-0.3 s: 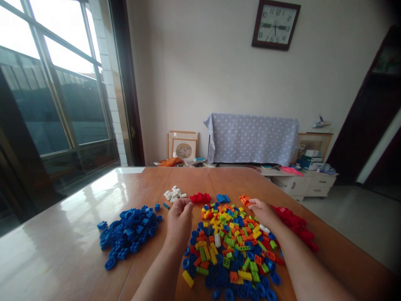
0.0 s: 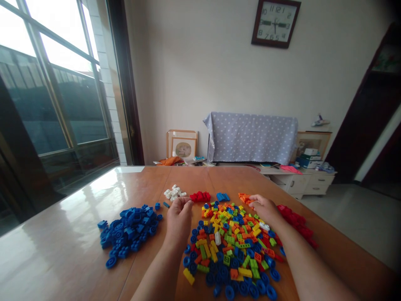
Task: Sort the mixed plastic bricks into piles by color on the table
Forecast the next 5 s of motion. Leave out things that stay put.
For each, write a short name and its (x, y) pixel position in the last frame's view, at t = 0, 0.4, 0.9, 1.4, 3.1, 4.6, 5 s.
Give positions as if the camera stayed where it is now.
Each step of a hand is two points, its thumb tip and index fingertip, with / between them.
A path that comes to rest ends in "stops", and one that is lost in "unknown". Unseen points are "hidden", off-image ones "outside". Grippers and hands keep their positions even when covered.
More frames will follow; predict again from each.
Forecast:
left hand: (195, 201)/(192, 202) (193, 201)/(191, 203) (194, 202)/(191, 203) (187, 201)/(186, 204) (185, 202)/(185, 204) (165, 201)/(162, 201) (164, 202)/(162, 201)
right hand: (252, 204)/(248, 200) (230, 216)/(224, 208) (226, 219)/(220, 219) (219, 218)/(214, 212) (227, 225)/(222, 218) (219, 206)/(215, 205) (220, 208)/(218, 210)

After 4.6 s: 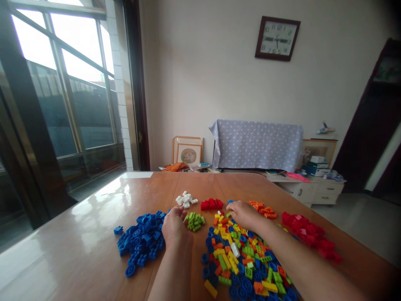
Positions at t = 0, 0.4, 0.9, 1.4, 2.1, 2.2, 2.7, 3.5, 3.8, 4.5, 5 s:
right hand: (234, 214)/(229, 213) (234, 216)/(232, 218) (211, 225)/(207, 227) (208, 232)/(204, 234) (230, 211)/(226, 213) (229, 214)/(225, 217) (233, 217)/(232, 221) (227, 219)/(225, 220) (228, 217)/(228, 220) (224, 225)/(222, 227) (242, 212)/(235, 211)

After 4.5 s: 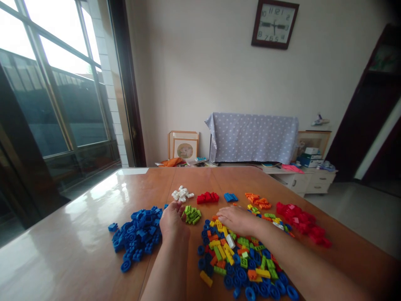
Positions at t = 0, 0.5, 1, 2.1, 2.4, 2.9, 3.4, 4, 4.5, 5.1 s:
left hand: (180, 202)/(176, 202) (180, 202)/(177, 202) (180, 202)/(177, 202) (183, 201)/(180, 202) (185, 200)/(182, 201) (181, 199)/(178, 199) (188, 200)/(184, 200) (195, 200)/(192, 201) (190, 199)/(186, 200) (219, 211)/(217, 215)
right hand: (220, 218)/(218, 220) (238, 204)/(231, 204) (227, 214)/(221, 216) (240, 222)/(239, 227) (240, 232)/(241, 237) (226, 259)/(235, 249) (233, 248)/(232, 248) (230, 245)/(229, 245) (233, 238)/(233, 241) (240, 216)/(238, 219)

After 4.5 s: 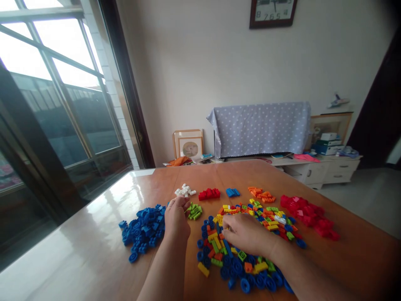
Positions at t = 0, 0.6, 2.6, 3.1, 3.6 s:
left hand: (186, 197)/(184, 197) (215, 207)/(215, 210) (197, 200)/(194, 198) unknown
right hand: (228, 232)/(229, 234) (237, 210)/(235, 213) (232, 209)/(233, 213) (234, 208)/(236, 213) (236, 208)/(238, 213)

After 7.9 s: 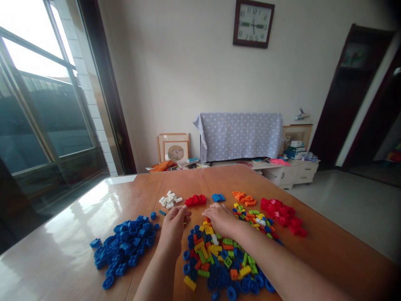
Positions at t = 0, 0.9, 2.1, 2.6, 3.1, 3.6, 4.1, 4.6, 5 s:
right hand: (213, 220)/(205, 220) (242, 198)/(237, 196) (244, 205)/(242, 207) (239, 209)/(234, 209) (253, 203)/(248, 201) (257, 202)/(251, 200) (260, 206)/(255, 205) (269, 225)/(269, 224) (269, 232)/(266, 226)

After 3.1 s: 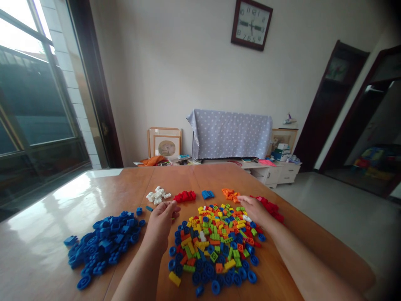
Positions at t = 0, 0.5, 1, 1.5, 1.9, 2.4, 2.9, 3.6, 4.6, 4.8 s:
white rectangular brick: (247, 218) (247, 218) (247, 218) (247, 218) (247, 218) (230, 208) (200, 214) hidden hidden hidden
left hand: (179, 200)/(177, 206) (179, 200)/(177, 206) (180, 200)/(178, 205) (179, 200)/(178, 205) (175, 200)/(174, 202) (188, 205)/(186, 209) (198, 221)/(198, 219) (168, 209)/(167, 209) (201, 227)/(204, 224) (216, 237)/(216, 233)
right hand: (241, 200)/(236, 198) (244, 199)/(239, 197) (247, 203)/(242, 202) (254, 221)/(254, 220) (253, 228)/(251, 222) (228, 212)/(228, 210) (206, 219)/(203, 214) (225, 201)/(222, 204) (228, 198)/(233, 207) (226, 202)/(233, 211)

